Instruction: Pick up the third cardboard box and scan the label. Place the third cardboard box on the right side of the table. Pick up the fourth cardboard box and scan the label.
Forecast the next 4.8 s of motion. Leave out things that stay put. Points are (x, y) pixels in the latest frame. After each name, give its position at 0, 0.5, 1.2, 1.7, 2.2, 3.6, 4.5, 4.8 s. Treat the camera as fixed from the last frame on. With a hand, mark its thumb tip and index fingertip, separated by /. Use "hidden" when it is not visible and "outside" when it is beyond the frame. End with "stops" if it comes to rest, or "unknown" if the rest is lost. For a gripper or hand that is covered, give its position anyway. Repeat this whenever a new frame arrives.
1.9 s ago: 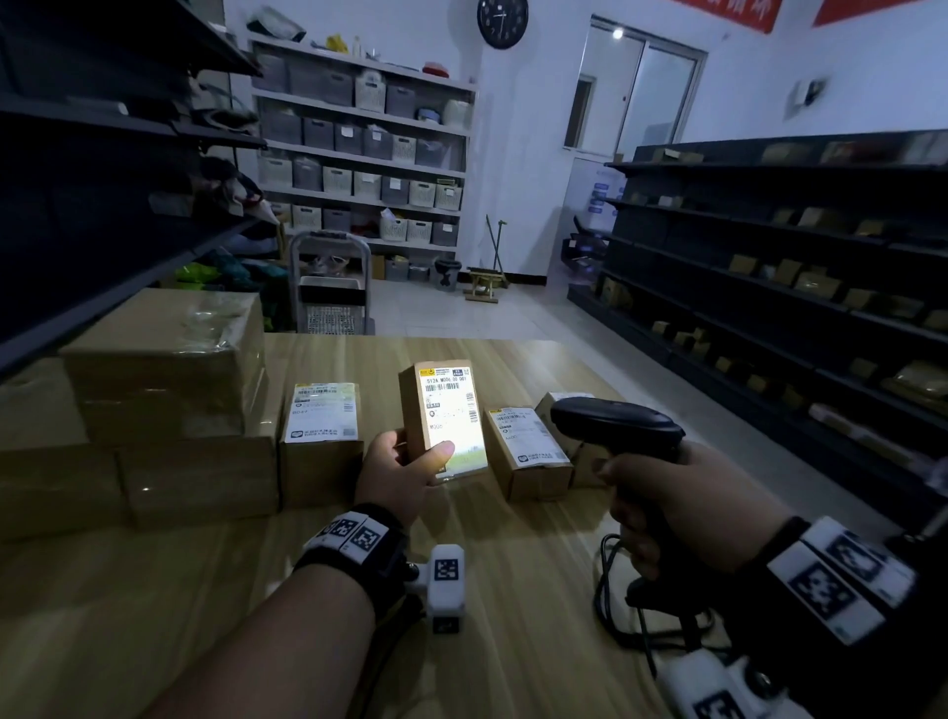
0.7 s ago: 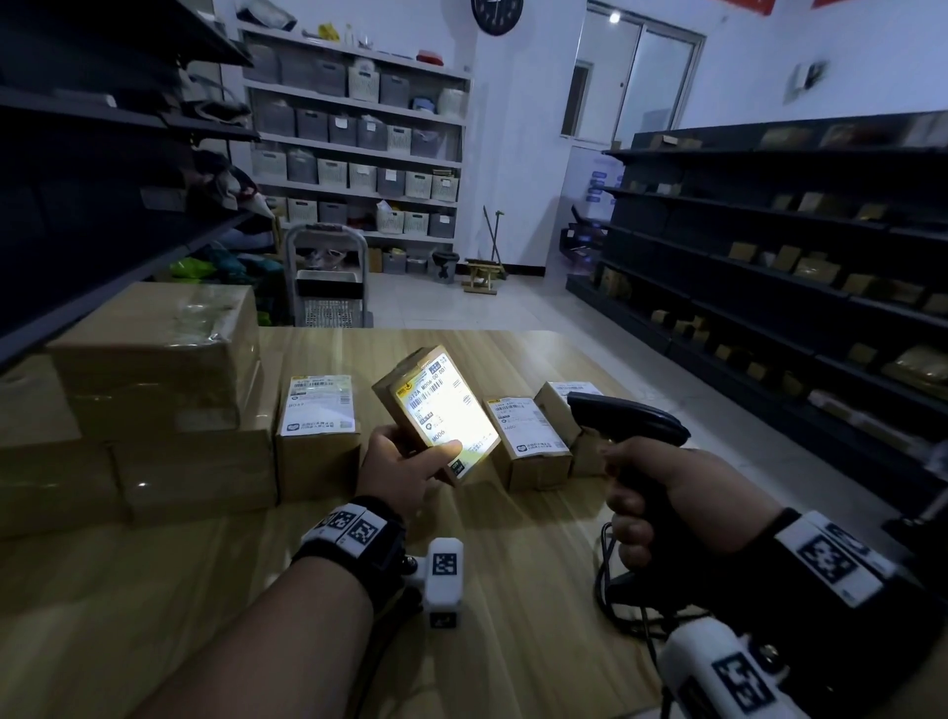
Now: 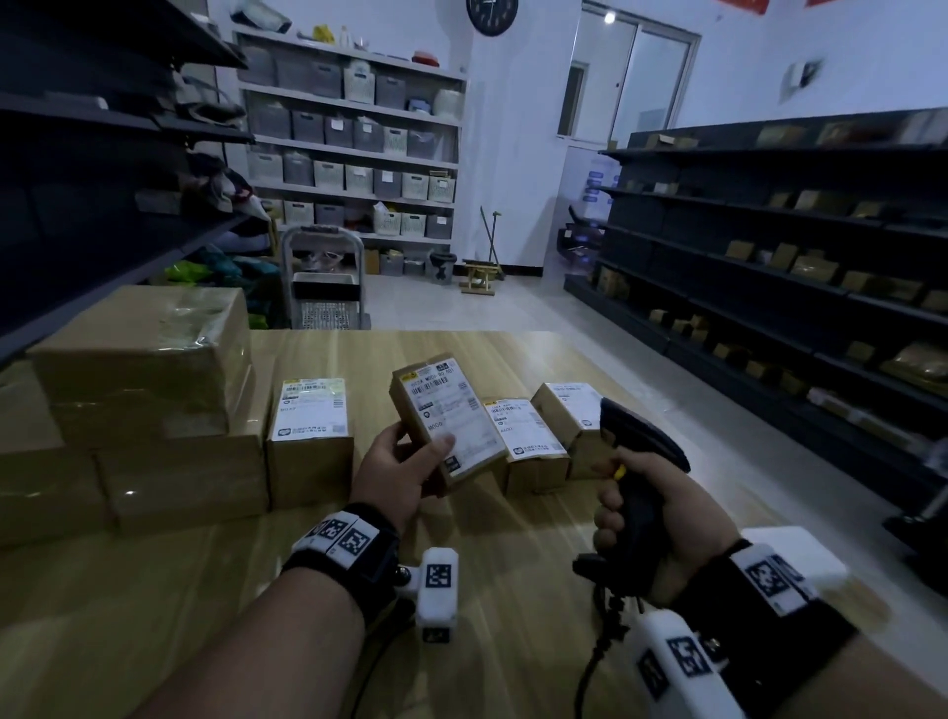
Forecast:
black handheld barcode scanner: (641, 492) (631, 507) (615, 507) (612, 505) (612, 506) (619, 501) (558, 417) (508, 416)
small labelled cardboard box: (447, 421) (454, 424) (498, 410) (538, 405) (522, 398) stops
small labelled cardboard box: (310, 439) (310, 439) (310, 439) (310, 439) (310, 439) (395, 446) (398, 432) (365, 418)
left hand: (450, 435)/(423, 421) (437, 425)/(422, 426) (478, 402)/(465, 409) (523, 380)/(498, 404) (468, 393)/(452, 406) (419, 430)/(371, 433) (412, 450)/(367, 417) (354, 415)/(353, 411)
right hand: (608, 450)/(593, 473) (617, 468)/(598, 476) (611, 463)/(586, 474) (606, 464)/(584, 476) (605, 463)/(586, 477) (615, 464)/(586, 475) (538, 385)/(520, 394) (497, 380)/(483, 390)

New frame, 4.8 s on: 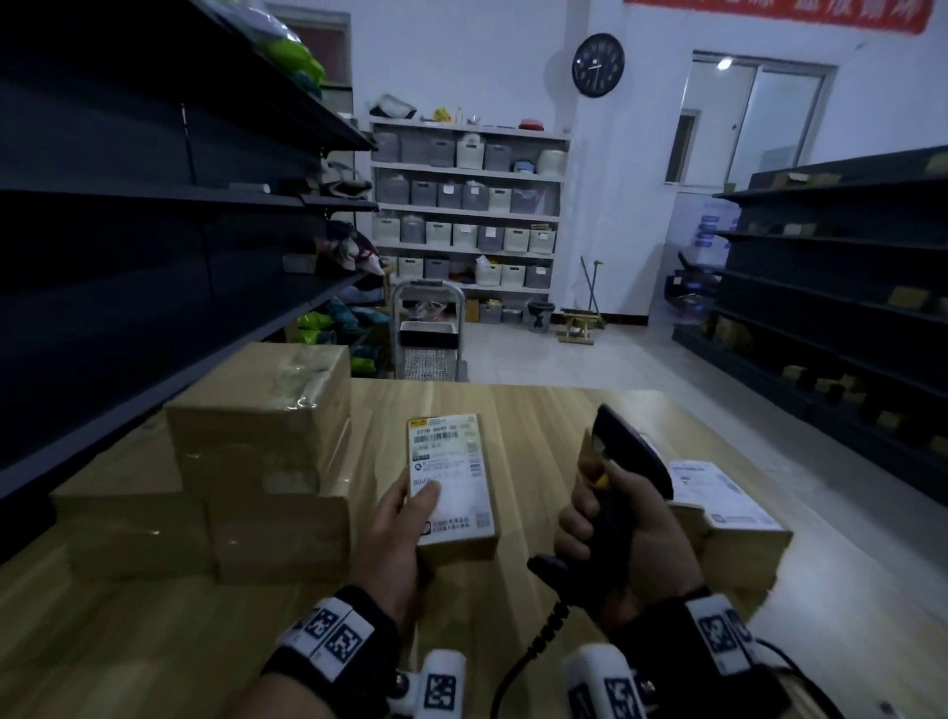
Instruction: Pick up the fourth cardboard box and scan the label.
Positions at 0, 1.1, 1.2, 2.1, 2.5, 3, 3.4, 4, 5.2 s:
black handheld barcode scanner: (613, 507) (565, 525) (565, 527) (558, 532) (558, 538) (555, 538) (559, 534) (560, 534) (578, 530)
left hand: (439, 482)/(440, 475) (451, 500)/(415, 470) (452, 505)/(418, 473) (466, 501)/(420, 474) (461, 505)/(420, 473) (461, 504)/(414, 464) (454, 505)/(417, 464) (461, 503)/(415, 465) (450, 502)/(442, 494)
right hand: (600, 461)/(583, 471) (529, 511)/(534, 523) (529, 510)/(531, 521) (527, 518)/(535, 529) (524, 523)/(529, 538) (525, 516)/(530, 535) (525, 523)/(530, 542) (528, 517)/(535, 538) (560, 495)/(543, 496)

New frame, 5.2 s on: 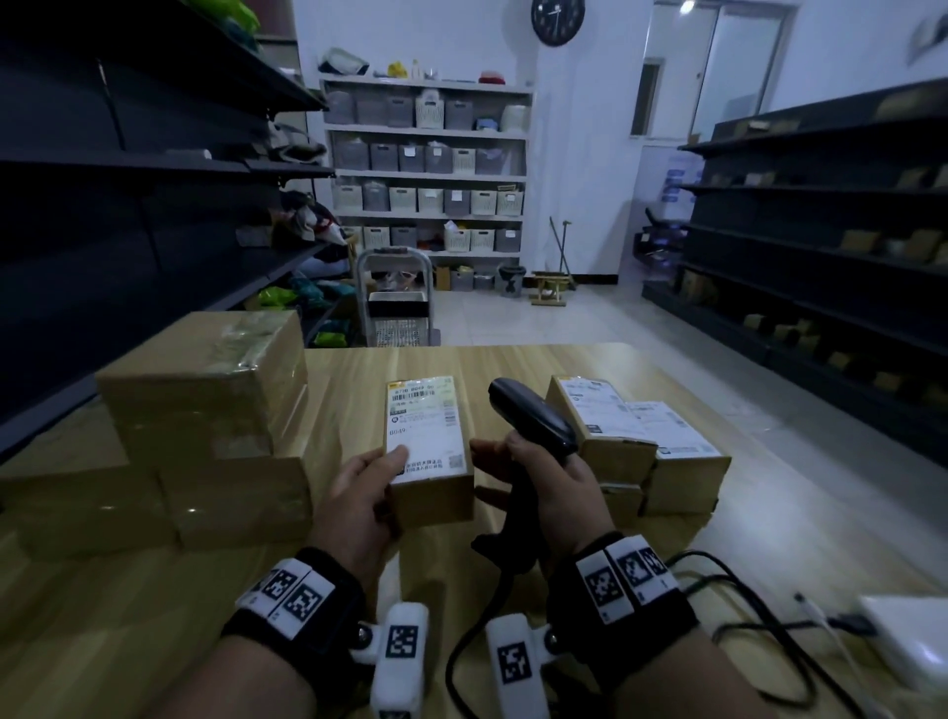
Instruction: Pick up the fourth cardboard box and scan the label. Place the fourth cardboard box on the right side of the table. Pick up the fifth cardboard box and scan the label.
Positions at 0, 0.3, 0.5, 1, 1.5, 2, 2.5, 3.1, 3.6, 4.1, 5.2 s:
black handheld barcode scanner: (527, 467) (546, 461) (631, 500) (686, 516) (671, 525) (655, 529) (579, 507) (570, 540) (596, 536) (565, 572) (536, 547)
small labelled cardboard box: (428, 445) (423, 451) (421, 449) (486, 460) (549, 467) (531, 466) stops
large taped cardboard box: (207, 385) (207, 385) (207, 385) (207, 385) (207, 385) (207, 385) (207, 385) (217, 367) (356, 376) (414, 489) (392, 509)
left hand: (407, 453)/(403, 449) (400, 458)/(394, 450) (411, 451)/(399, 449) (465, 443)/(461, 465) (520, 440)/(503, 472) (477, 430)/(452, 455) (265, 342)/(237, 343) (286, 377)/(152, 351) (291, 354)/(251, 378) (304, 501)/(362, 519) (340, 581)/(308, 527)
right hand: (509, 436)/(494, 439) (523, 431)/(508, 436) (621, 455)/(581, 484) (688, 479)/(638, 487) (662, 473)/(636, 491) (647, 478)/(619, 493) (539, 464)/(568, 509) (520, 487)/(552, 532) (550, 486)/(566, 534) (533, 540)/(514, 510) (493, 506)/(496, 524)

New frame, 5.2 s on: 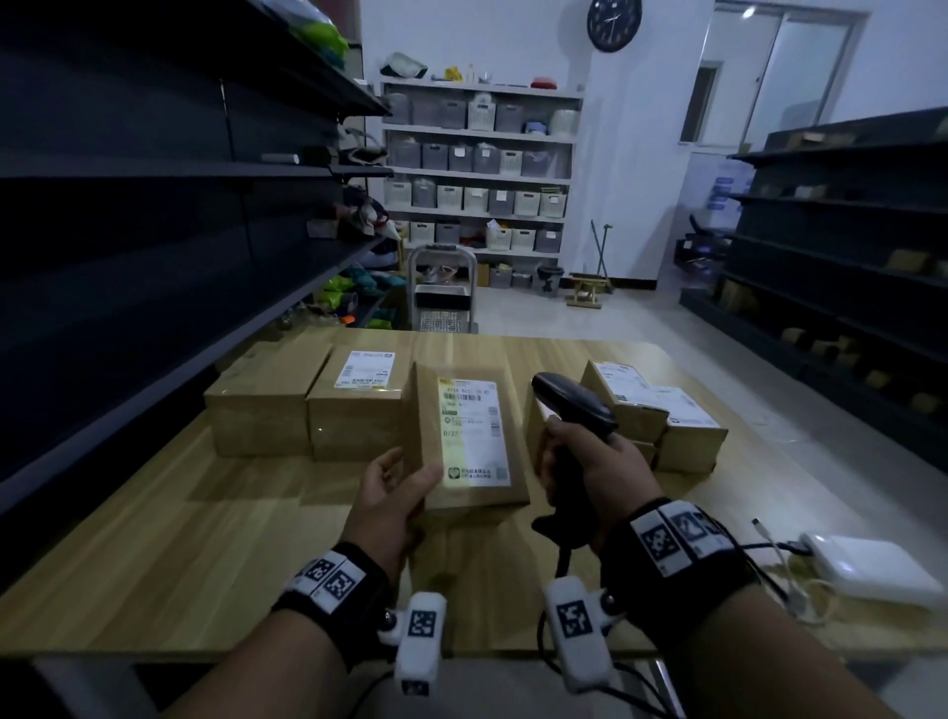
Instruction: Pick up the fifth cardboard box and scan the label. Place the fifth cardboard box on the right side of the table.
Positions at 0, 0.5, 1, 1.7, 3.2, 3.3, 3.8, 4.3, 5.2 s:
black handheld barcode scanner: (570, 452) (545, 467) (542, 462) (560, 467) (644, 514) (645, 512) (649, 515) (644, 512) (638, 513)
large taped cardboard box: (467, 439) (462, 438) (458, 436) (458, 433) (458, 442) (455, 442) (532, 355) (564, 370) (562, 369)
left hand: (446, 464)/(408, 447) (443, 465)/(407, 450) (446, 482)/(414, 451) (443, 477)/(407, 454) (440, 474)/(431, 462) (428, 475)/(435, 462) (514, 334)/(513, 363) (541, 334)/(532, 372) (405, 388)/(367, 373)
right hand: (545, 425)/(545, 438) (513, 452)/(522, 465) (509, 453)/(522, 463) (524, 466)/(530, 478) (648, 463)/(612, 488) (651, 463)/(614, 488) (661, 454)/(621, 492) (649, 459)/(617, 494) (650, 460)/(618, 492)

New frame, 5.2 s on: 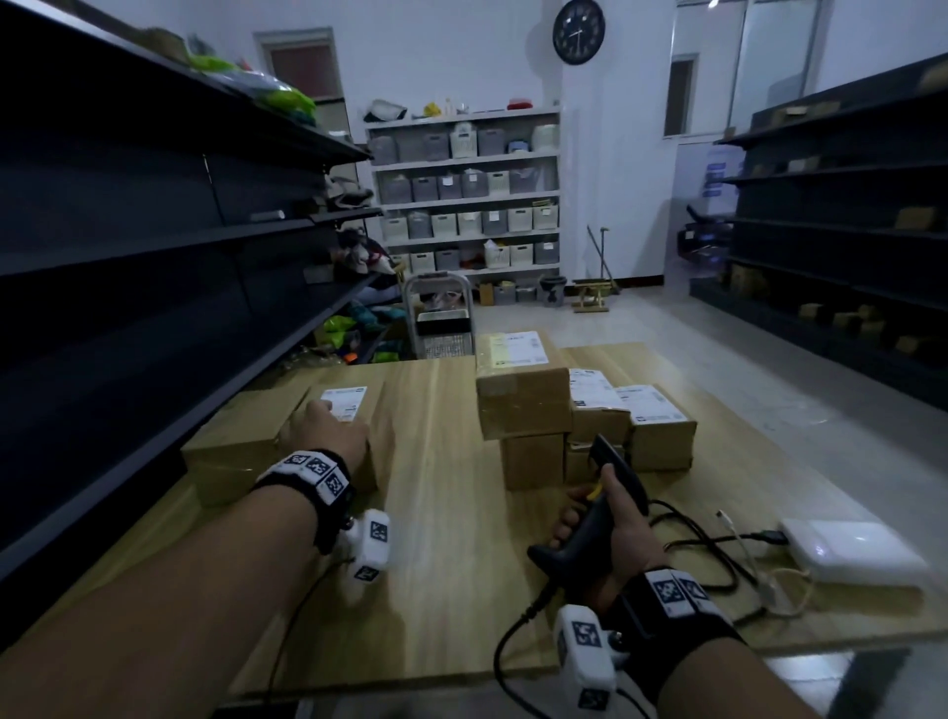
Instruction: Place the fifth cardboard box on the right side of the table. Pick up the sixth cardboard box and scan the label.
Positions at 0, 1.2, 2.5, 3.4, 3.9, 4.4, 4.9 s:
black handheld barcode scanner: (597, 519) (597, 516) (590, 526) (479, 488) (480, 509) (475, 508) (483, 504)
large taped cardboard box: (348, 421) (388, 466) (386, 460) (356, 448) stops
left hand: (366, 421)/(332, 411) (381, 448)/(364, 477) (370, 500)/(330, 468) (359, 498)/(305, 450) (351, 512)/(313, 457) (362, 507)/(302, 462) (368, 508)/(304, 466)
right hand: (603, 463)/(576, 500) (601, 463)/(575, 499) (579, 468)/(566, 508) (435, 492)/(447, 498) (438, 523)/(447, 521) (434, 518)/(453, 534) (443, 513)/(462, 531)

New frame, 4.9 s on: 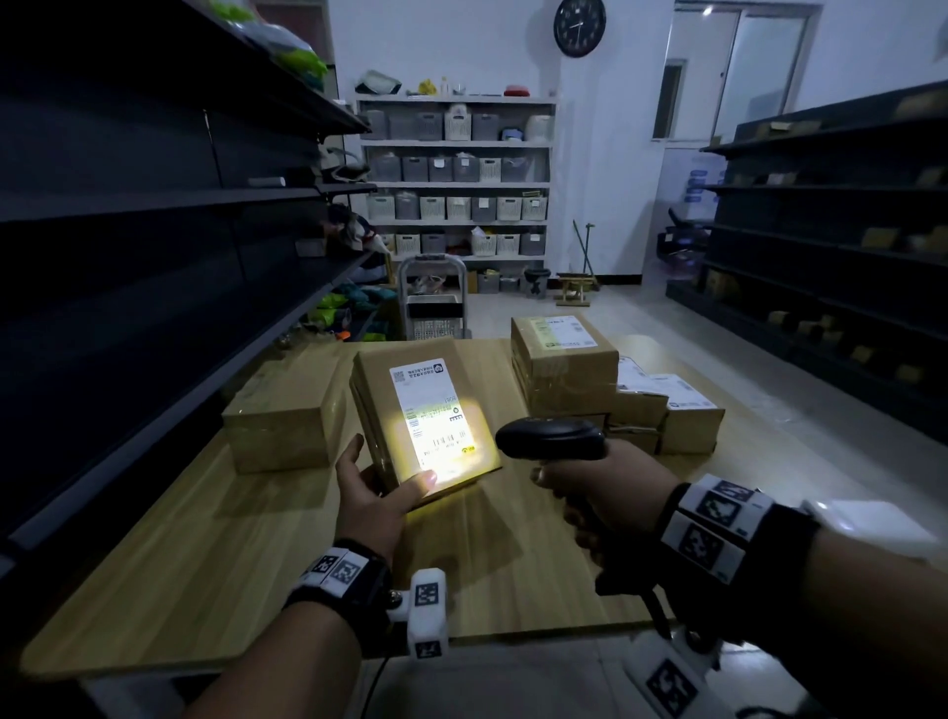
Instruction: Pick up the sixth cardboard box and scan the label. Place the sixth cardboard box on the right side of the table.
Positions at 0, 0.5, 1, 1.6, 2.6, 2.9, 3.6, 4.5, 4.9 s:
black handheld barcode scanner: (575, 471) (578, 475) (612, 469) (635, 487) stops
large taped cardboard box: (424, 420) (425, 418) (427, 417) (439, 418) (500, 414) stops
large taped cardboard box: (286, 409) (286, 409) (286, 409) (286, 409) (286, 409) (286, 409) (286, 409) (347, 431) (334, 410)
left hand: (430, 476)/(359, 435) (438, 477)/(372, 438) (435, 474)/(378, 437) (428, 467)/(385, 437) (461, 401)/(462, 430) (467, 387)/(452, 417) (376, 404)/(351, 400) (409, 430)/(329, 403) (341, 372)/(323, 415)
right hand: (534, 479)/(554, 496) (537, 485)/(554, 498) (571, 443)/(568, 471) (630, 444)/(608, 475) (619, 442)/(602, 472) stops

